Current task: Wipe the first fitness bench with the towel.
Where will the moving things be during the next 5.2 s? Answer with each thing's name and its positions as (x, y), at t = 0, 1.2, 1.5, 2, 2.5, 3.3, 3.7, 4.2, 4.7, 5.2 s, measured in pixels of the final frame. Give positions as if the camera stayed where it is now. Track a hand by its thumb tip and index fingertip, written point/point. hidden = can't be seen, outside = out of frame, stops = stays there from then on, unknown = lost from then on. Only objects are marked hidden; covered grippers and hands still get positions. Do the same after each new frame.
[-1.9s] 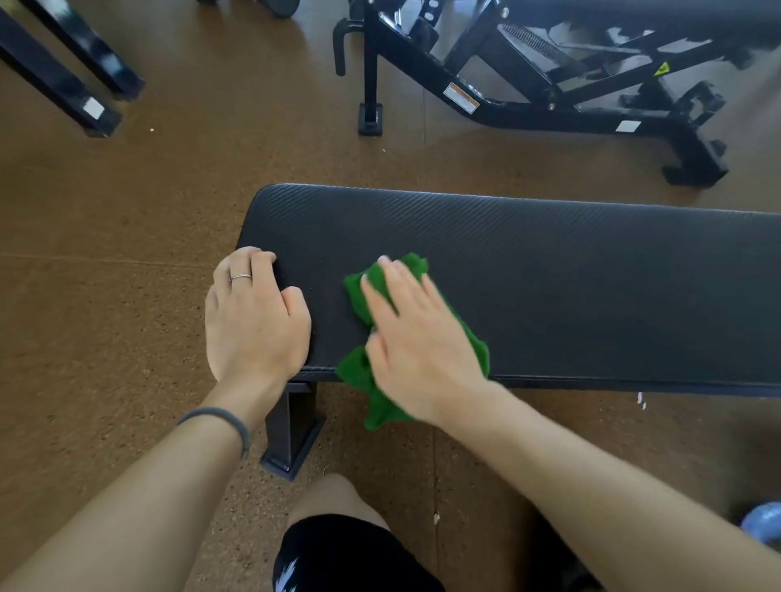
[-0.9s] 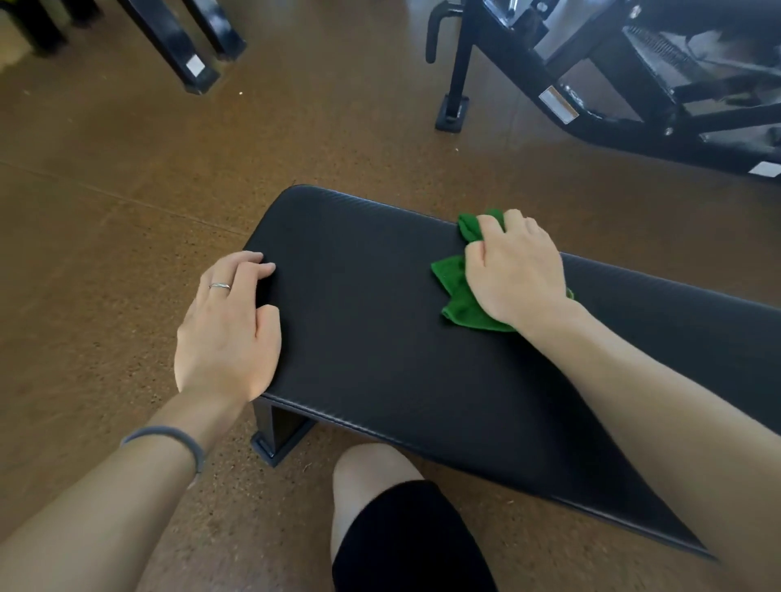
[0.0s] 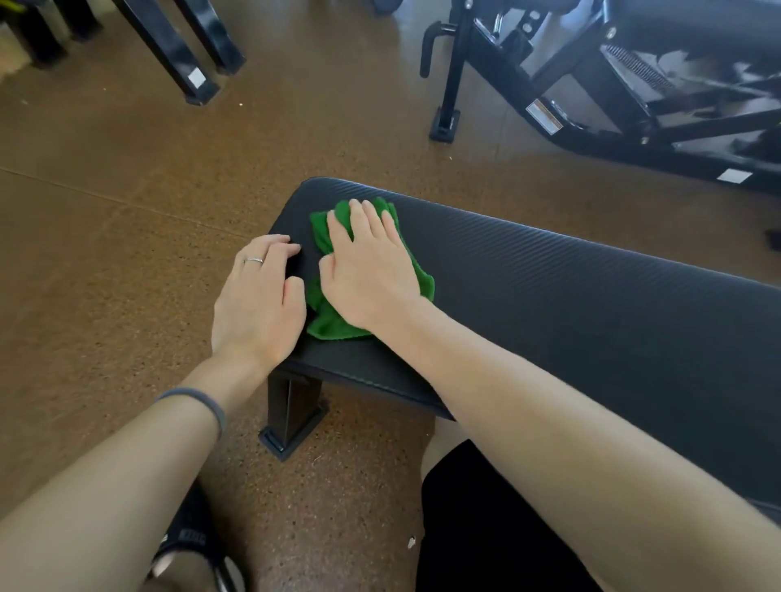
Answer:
green towel: (364, 271) (284, 332) (328, 352) (343, 362) (288, 248) (328, 208) (427, 236) (367, 300) (257, 316) (293, 341)
left hand: (278, 270)/(291, 242) (211, 300)/(270, 307) (211, 311)/(270, 315) (207, 305)/(270, 313) (218, 264)/(245, 265) (230, 280)/(251, 265) (232, 282)/(258, 266) (235, 280)/(265, 266) (174, 293)/(239, 302) (201, 313)/(261, 320)
right hand: (338, 262)/(344, 222) (279, 359)/(240, 336) (296, 374)/(270, 357) (307, 377)/(275, 361) (257, 209)/(284, 234) (331, 171)/(339, 189) (418, 203)/(427, 226) (343, 259)/(345, 231) (203, 316)/(223, 318) (267, 353)/(238, 340)

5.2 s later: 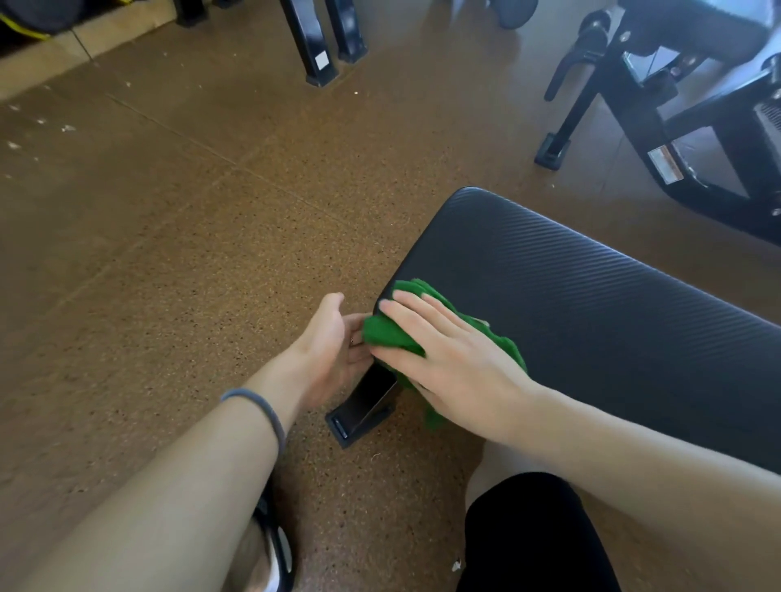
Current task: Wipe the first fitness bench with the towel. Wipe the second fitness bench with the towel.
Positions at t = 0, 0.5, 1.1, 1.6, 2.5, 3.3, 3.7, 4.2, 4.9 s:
green towel: (433, 344) (429, 342) (553, 242) (443, 232) hidden hidden outside outside outside
left hand: (344, 295)/(391, 313) (342, 289)/(388, 316) (361, 268)/(397, 306) (362, 260)/(385, 301) unknown
right hand: (407, 350)/(378, 330) (407, 358)/(378, 340) (563, 219)/(558, 229) (446, 227)/(440, 208) unknown

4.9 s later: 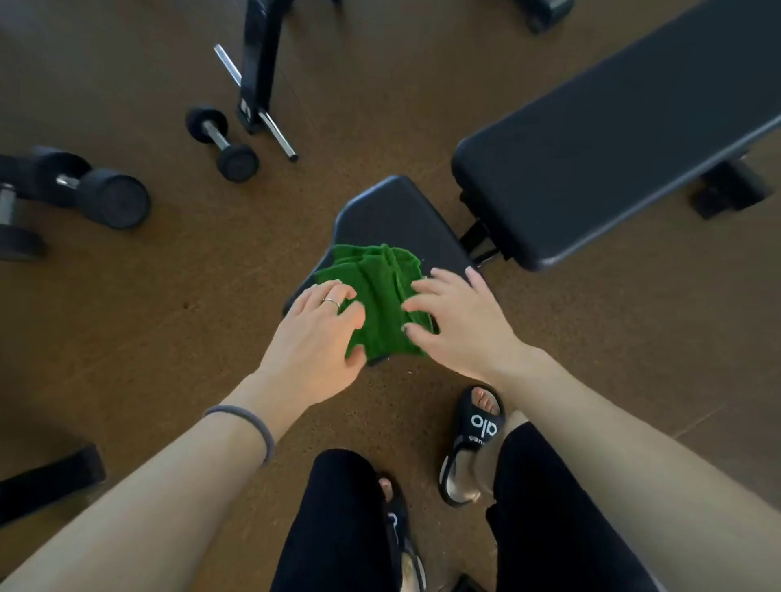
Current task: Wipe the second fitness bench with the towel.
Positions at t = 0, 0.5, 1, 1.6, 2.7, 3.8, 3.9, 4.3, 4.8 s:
green towel: (376, 299) (391, 264) (401, 266) (389, 312) (420, 257) (395, 195) (383, 201) (329, 306) (332, 324)
left hand: (354, 349)/(353, 323) (423, 260)/(421, 224) (433, 262)/(438, 229) (415, 312)/(424, 273) (460, 259)/(462, 249) (414, 171)/(392, 173) (393, 176)/(374, 180) (325, 276)/(311, 280) (333, 316)/(325, 284)
right hand: (411, 324)/(406, 310) (461, 268)/(454, 255) (471, 272)/(464, 257) (476, 273)/(461, 285) (493, 279)/(473, 271) (498, 274)/(472, 273) (498, 275)/(472, 273) (494, 280)/(474, 273) (493, 283)/(472, 274)

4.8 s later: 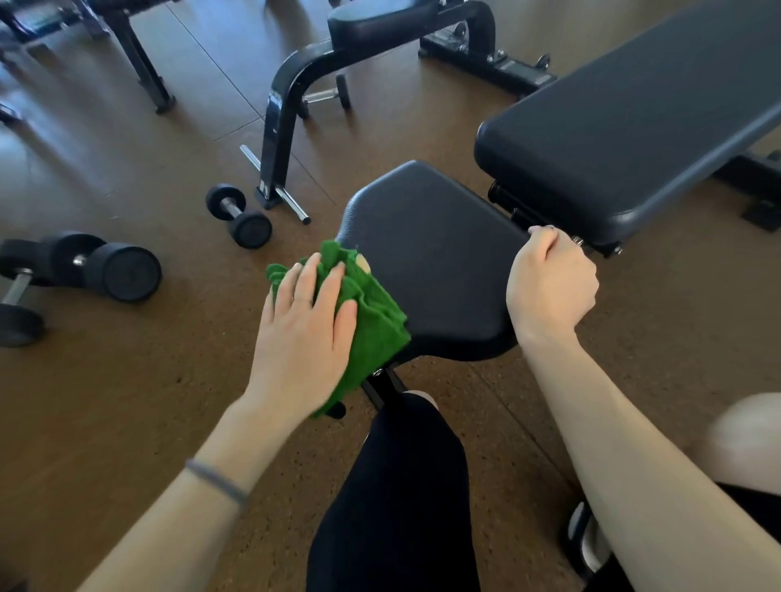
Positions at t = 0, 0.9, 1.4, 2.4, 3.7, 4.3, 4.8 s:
green towel: (342, 323) (449, 313) (442, 313) (521, 272) (583, 169) (558, 138) (531, 139)
left hand: (342, 304)/(331, 273) (492, 342)/(513, 284) (470, 351)/(480, 280) (579, 255)/(557, 258) (616, 121)/(591, 102) (599, 113)/(568, 95) (558, 99)/(525, 86)
right hand: (562, 235)/(526, 241) (577, 245)/(533, 234) (563, 244)/(530, 246) (691, 158)/(634, 205) (695, 86)/(676, 126) stops

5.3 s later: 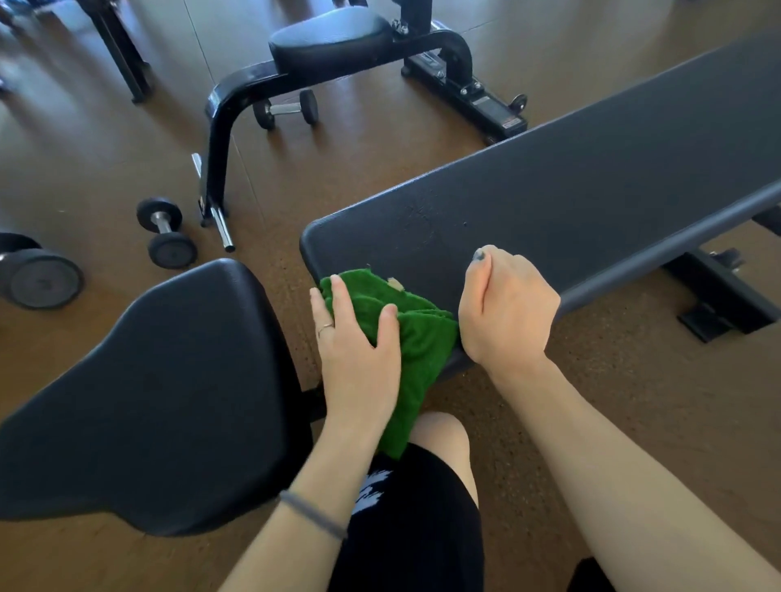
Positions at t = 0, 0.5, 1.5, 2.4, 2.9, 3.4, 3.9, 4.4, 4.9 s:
green towel: (390, 352) (397, 311) (466, 222) (383, 225) (437, 245) (433, 323) (529, 272) (568, 254) (593, 242)
left hand: (386, 297)/(331, 266) (435, 284)/(422, 241) (519, 217)/(506, 174) (406, 183)/(376, 200) (480, 241)/(464, 200) (470, 360)/(466, 288) (574, 305)/(566, 229) (628, 274)/(598, 209) (655, 253)/(631, 197)
right hand: (492, 251)/(483, 285) (496, 250)/(485, 286) (598, 212)/(576, 248) (601, 216)/(569, 242) (606, 215)/(569, 246) (598, 213)/(578, 246) (625, 230)/(611, 208) (667, 151)/(644, 186) (705, 148)/(666, 173)

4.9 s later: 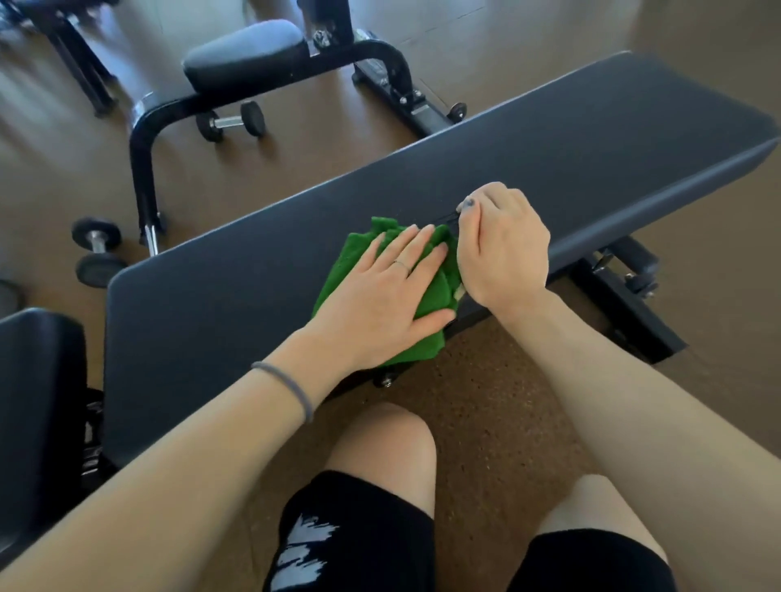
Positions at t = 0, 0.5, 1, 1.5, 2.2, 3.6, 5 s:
green towel: (388, 293) (399, 240) (403, 182) (408, 182) (470, 211) (483, 230) (461, 233)
left hand: (445, 308)/(434, 244) (440, 235)/(442, 190) (436, 166)/(429, 137) (445, 152)/(423, 141) (515, 206)/(497, 164) (529, 221)/(531, 178) (495, 227)/(498, 190)
right hand: (484, 198)/(471, 219) (481, 195)/(470, 209) (488, 195)/(475, 201) (492, 194)/(476, 201) (593, 161)/(569, 174) (607, 153)/(576, 171) (614, 156)/(580, 172)

